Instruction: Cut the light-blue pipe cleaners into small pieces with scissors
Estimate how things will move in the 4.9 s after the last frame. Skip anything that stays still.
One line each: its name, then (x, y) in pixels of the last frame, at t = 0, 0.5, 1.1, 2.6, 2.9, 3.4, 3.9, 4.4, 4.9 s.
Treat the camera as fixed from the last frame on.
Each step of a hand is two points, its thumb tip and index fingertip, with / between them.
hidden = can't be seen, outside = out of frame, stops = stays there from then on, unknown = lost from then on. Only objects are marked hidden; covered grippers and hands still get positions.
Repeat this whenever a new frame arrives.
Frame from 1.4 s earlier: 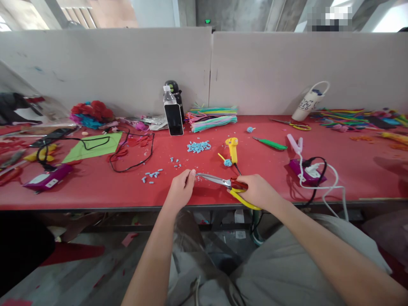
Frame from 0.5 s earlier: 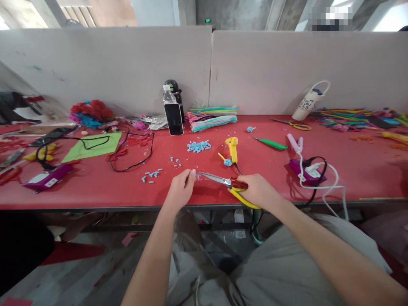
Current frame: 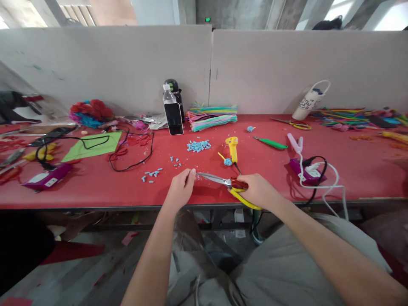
scissors with red and yellow handles: (232, 184) (234, 182) (233, 184) (233, 184) (233, 184) (234, 181) (235, 181) (236, 178) (238, 177)
short light-blue pipe cleaner piece: (196, 173) (197, 174) (198, 173) (198, 173) (198, 173) (187, 174) (151, 170) hidden hidden
left hand: (195, 172)/(192, 184) (195, 173)/(194, 183) (196, 172)/(195, 181) (196, 173)/(195, 182) (196, 173)/(195, 182) (183, 174)/(182, 181) (152, 169)/(148, 173) (195, 151)/(195, 152) (198, 151)/(197, 152)
right hand: (234, 189)/(242, 191) (235, 187)/(243, 190) (234, 189)/(243, 192) (234, 190)/(242, 192) (233, 189)/(242, 192) (235, 186)/(244, 190) (236, 186)/(243, 189) (238, 184)/(245, 186) (236, 183)/(247, 185)

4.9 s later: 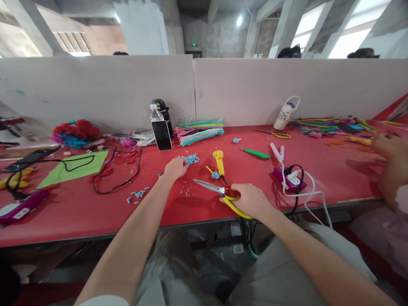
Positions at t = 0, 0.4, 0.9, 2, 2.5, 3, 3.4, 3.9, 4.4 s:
short light-blue pipe cleaner piece: hidden (185, 160) (180, 168) (183, 186) (185, 189) stops
left hand: (187, 167)/(186, 167) (184, 162)/(184, 163) (181, 171)/(182, 169) (181, 187)/(181, 200) stops
right hand: (224, 199)/(235, 199) (225, 200)/(235, 200) (226, 199)/(235, 198) (222, 207)/(233, 204) stops

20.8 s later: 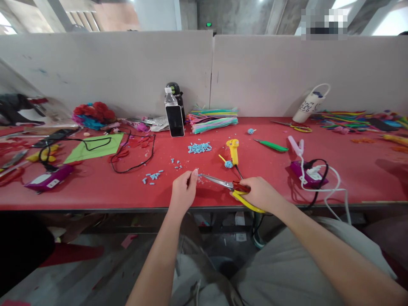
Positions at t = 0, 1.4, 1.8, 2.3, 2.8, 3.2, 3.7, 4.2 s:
short light-blue pipe cleaner piece: (199, 174) (199, 174) (199, 173) (199, 174) (200, 174) (196, 175) (154, 173) hidden
left hand: (196, 173)/(195, 185) (196, 173)/(195, 184) (197, 174)/(197, 182) (197, 174)/(198, 180) (196, 174)/(197, 180) (192, 176)/(192, 181) (154, 177)/(155, 172) (190, 152)/(191, 151)

